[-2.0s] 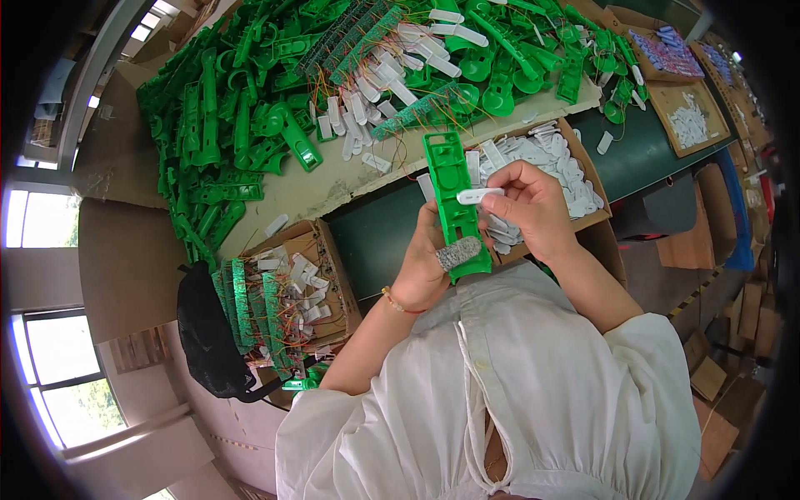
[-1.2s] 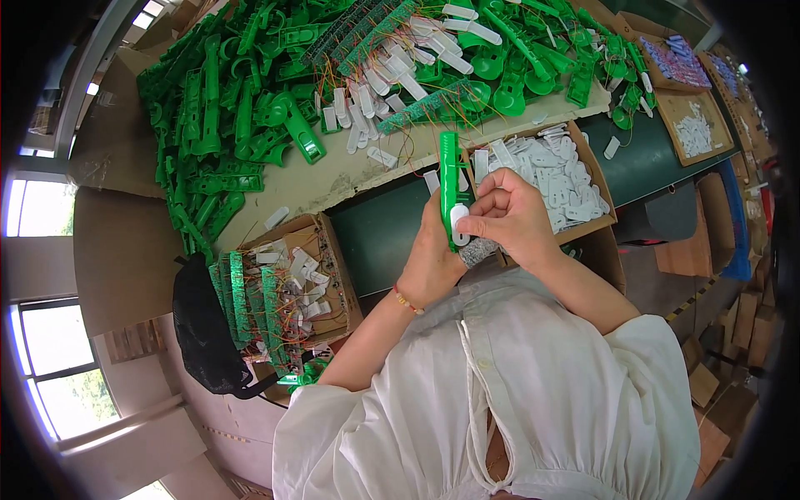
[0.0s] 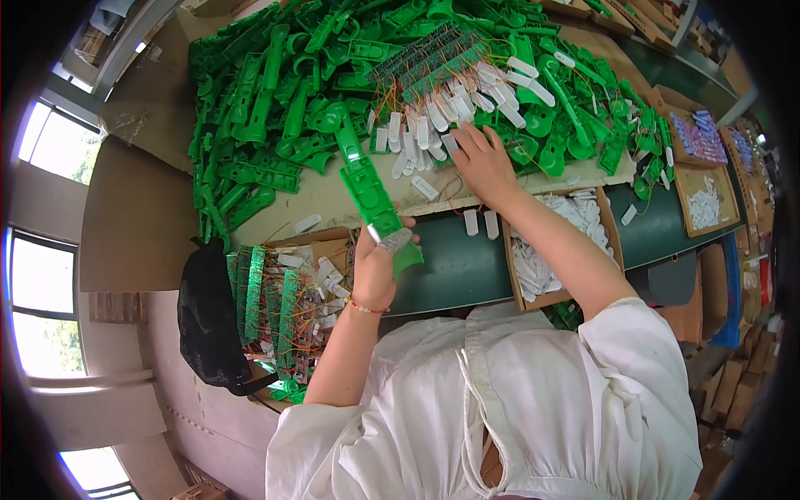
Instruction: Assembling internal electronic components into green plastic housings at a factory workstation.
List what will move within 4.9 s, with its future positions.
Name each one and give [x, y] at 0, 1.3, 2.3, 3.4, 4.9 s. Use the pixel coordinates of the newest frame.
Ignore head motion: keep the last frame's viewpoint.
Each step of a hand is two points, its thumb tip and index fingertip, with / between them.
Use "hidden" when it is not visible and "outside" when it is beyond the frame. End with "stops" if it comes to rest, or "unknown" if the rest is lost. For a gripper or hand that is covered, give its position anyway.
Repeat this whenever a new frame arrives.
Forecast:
long green plastic housing: [372, 200] [460, 196] [466, 208] [455, 214] [480, 203]
strip of green circuit boards with wires: [472, 141] [528, 248] [533, 254] [514, 235] [572, 210]
small green circuit board with wires and white tab: hidden hidden [475, 248] [463, 237] hidden
left hand: [395, 229]/[393, 203] [445, 201]/[468, 190] [427, 213]/[472, 198] [453, 229]/[461, 213] [485, 250]/[484, 206]
right hand: [461, 159]/[459, 151] [531, 262]/[531, 233] [516, 264]/[509, 240] [492, 245]/[485, 227] [501, 257]/[499, 223]

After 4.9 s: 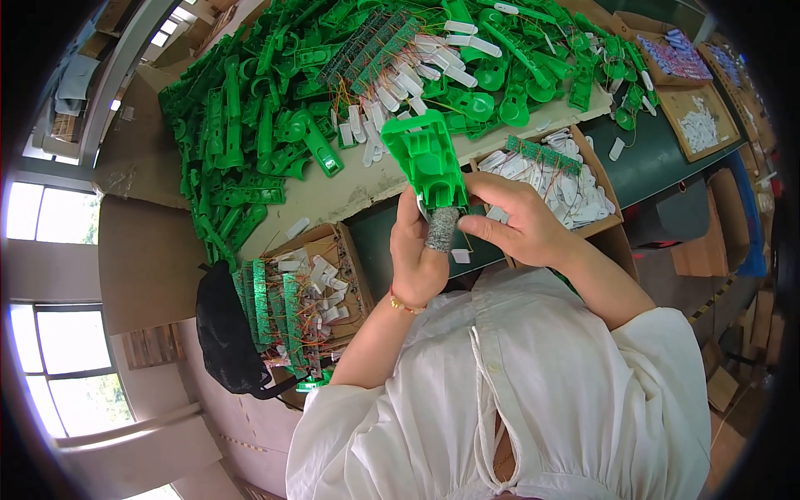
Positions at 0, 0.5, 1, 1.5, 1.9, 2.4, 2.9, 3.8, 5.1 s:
long green plastic housing: [430, 169] [434, 172] [432, 177] [434, 182] [438, 186] [437, 200] [443, 206] [454, 202] [448, 204]
small white oblong plastic piece: [421, 204] [426, 205] hidden hidden hidden [431, 230] [436, 232] [444, 236] [441, 237]
left hand: [448, 214]/[436, 171] [442, 219]/[441, 180] [444, 227]/[441, 183] [452, 223]/[448, 193] [452, 225]/[449, 194] [458, 238]/[451, 202] [462, 243]/[455, 206] [458, 248]/[461, 213] [459, 250]/[460, 218]
right hand: [463, 217]/[453, 184] [466, 212]/[457, 181] [461, 213]/[451, 187] [464, 223]/[450, 195] [465, 224]/[454, 195] [475, 239]/[462, 202] [478, 243]/[466, 207] [484, 243]/[469, 213] [479, 239]/[465, 218]

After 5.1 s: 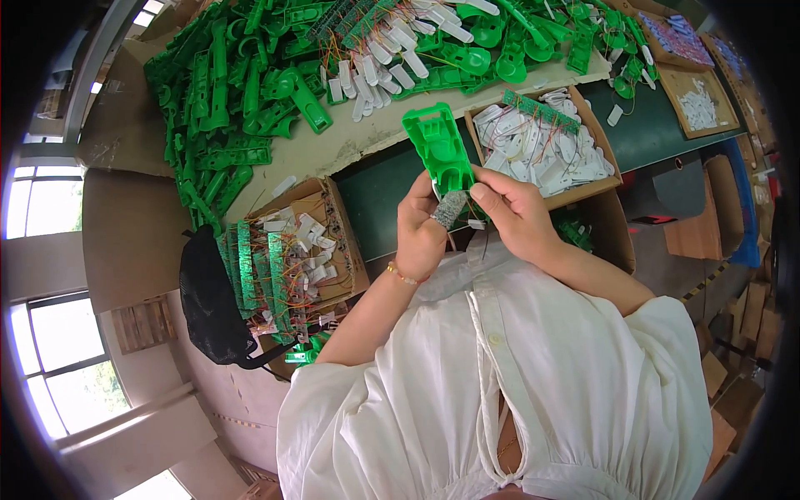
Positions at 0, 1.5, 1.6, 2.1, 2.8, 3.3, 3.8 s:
long green plastic housing: [442, 155] [447, 155] [447, 155] [455, 167] [455, 180] [451, 176] [445, 164]
small green circuit board with wires and white tab: [456, 196] [458, 189] [458, 190] [458, 210] [456, 225] [456, 217] [456, 197]
left hand: [454, 204]/[455, 171] [456, 201]/[457, 159] [457, 202]/[454, 154] [455, 209]/[461, 164] [442, 214]/[468, 162] [428, 208]/[466, 162] [443, 211]/[440, 153]
right hand: [476, 191]/[461, 170] [477, 193]/[462, 158] [479, 194]/[464, 153] [475, 218]/[459, 160] [468, 246]/[464, 170] [470, 230]/[465, 160] [481, 193]/[468, 154]

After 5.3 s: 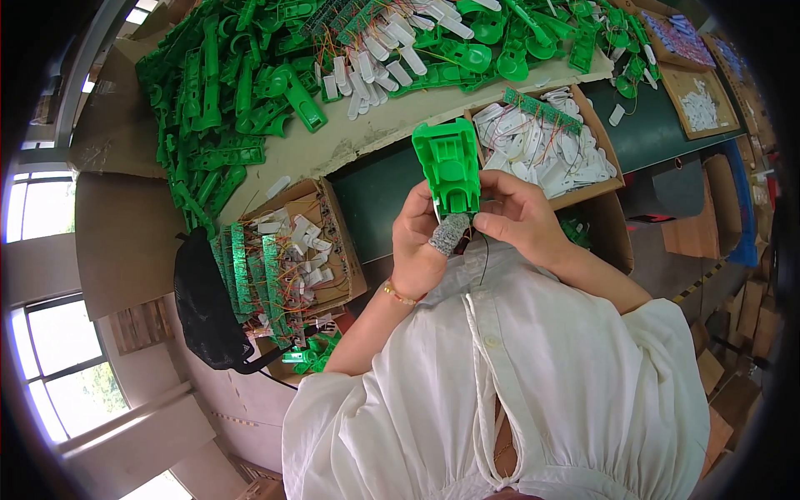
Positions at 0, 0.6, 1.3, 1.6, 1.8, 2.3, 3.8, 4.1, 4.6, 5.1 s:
long green plastic housing: [451, 174] [440, 217] [433, 197] [436, 187] [434, 177] [435, 168] [425, 174] [420, 174] [403, 223] [418, 154]
small green circuit board with wires and white tab: [460, 219] hidden hidden hidden hidden hidden hidden hidden hidden [446, 186]
left hand: [463, 217]/[451, 175] [477, 239]/[469, 206] [465, 232]/[449, 197] [462, 227]/[448, 189] [463, 217]/[445, 180] [465, 201]/[448, 172] [446, 221]/[448, 177] [443, 220]/[442, 178] [437, 215]/[427, 167] [419, 179]/[441, 153]
right hand: [478, 221]/[464, 177] [481, 236]/[454, 185] [478, 229]/[460, 190] [482, 216]/[460, 186] [482, 206]/[463, 176] [478, 191]/[464, 172] [465, 214]/[453, 180] [462, 216]/[450, 184] [465, 209]/[454, 166] [464, 184]/[455, 152]

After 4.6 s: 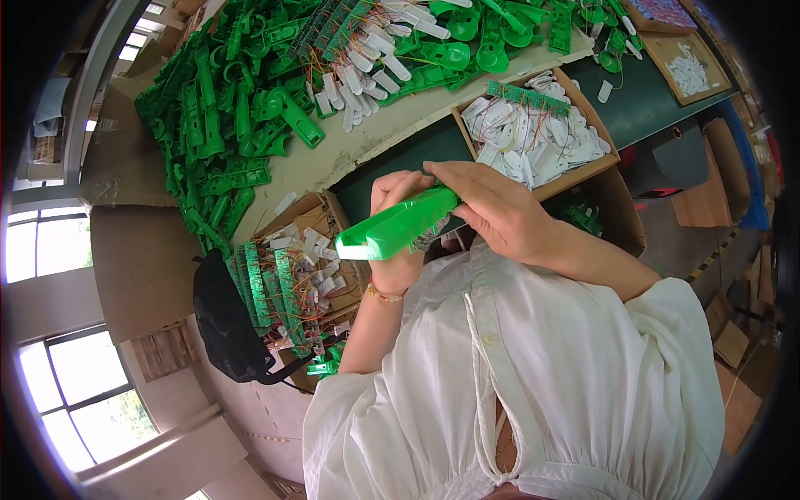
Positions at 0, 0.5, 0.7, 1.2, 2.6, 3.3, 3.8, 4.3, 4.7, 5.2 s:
long green plastic housing: [400, 224] [409, 157] [410, 157] [419, 148] [401, 116] [394, 74] [399, 94] [419, 78] [380, 102] [378, 108]
small white oblong plastic piece: hidden hidden hidden [420, 171] [392, 144] [387, 130] [384, 118] [412, 109] hidden hidden
small green circuit board with wires and white tab: hidden [441, 185] [438, 184] [443, 181] hidden hidden hidden [442, 124] [452, 120] [503, 85]
left hand: [433, 213]/[417, 169] [413, 181]/[432, 154] [404, 175]/[430, 151] [443, 186]/[429, 155] [409, 159]/[401, 138] [392, 117]/[389, 90] [407, 133]/[403, 107] [411, 121]/[423, 98] [371, 124]/[389, 110] [346, 137]/[394, 119]
right hand: [458, 205]/[440, 164] [456, 181]/[442, 151] [455, 189]/[444, 156] [447, 185]/[433, 161] [418, 169]/[426, 148] [419, 105]/[424, 92] [424, 132]/[432, 124] [442, 124]/[442, 110] [456, 114]/[454, 106] [508, 72]/[502, 68]

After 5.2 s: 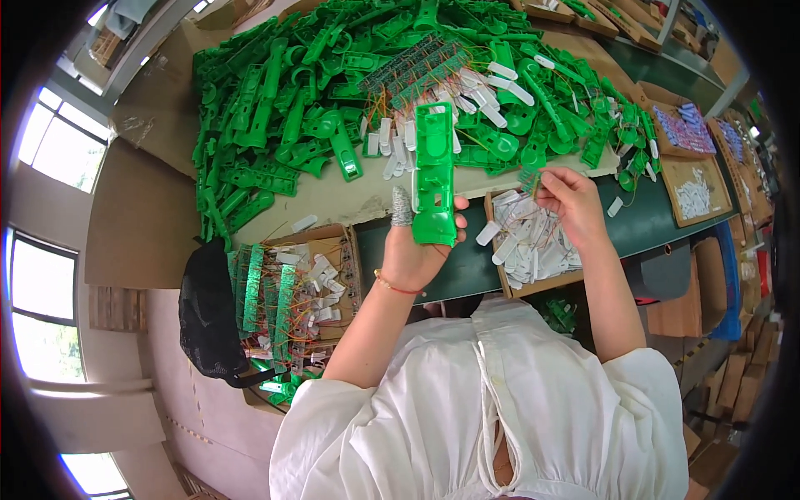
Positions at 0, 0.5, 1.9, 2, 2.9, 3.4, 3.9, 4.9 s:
long green plastic housing: [434, 172] [398, 183] [151, 412] [184, 393] hidden hidden hidden hidden
small green circuit board with wires and white tab: [531, 180] [473, 190] [412, 195] stops
small white oblong plastic piece: hidden hidden [461, 234] [476, 229] [493, 245] [506, 270] [486, 232] [458, 236]
long green plastic housing: hidden hidden hidden hidden hidden [297, 120] [342, 137] [433, 191]
left hand: [397, 187]/[444, 187] [368, 202]/[406, 189] [159, 397]/[157, 402] [192, 386]/[194, 389] [195, 215]/[165, 197] [308, 141]/[283, 124] [326, 181]/[300, 167] [475, 251]/[457, 210]
right hand: [544, 173]/[539, 168] [493, 184]/[487, 182] [461, 229]/[459, 223] [477, 226]/[475, 221] [493, 242]/[495, 239] [507, 268]/[509, 265] [488, 231]/[492, 228] [462, 231]/[458, 233]

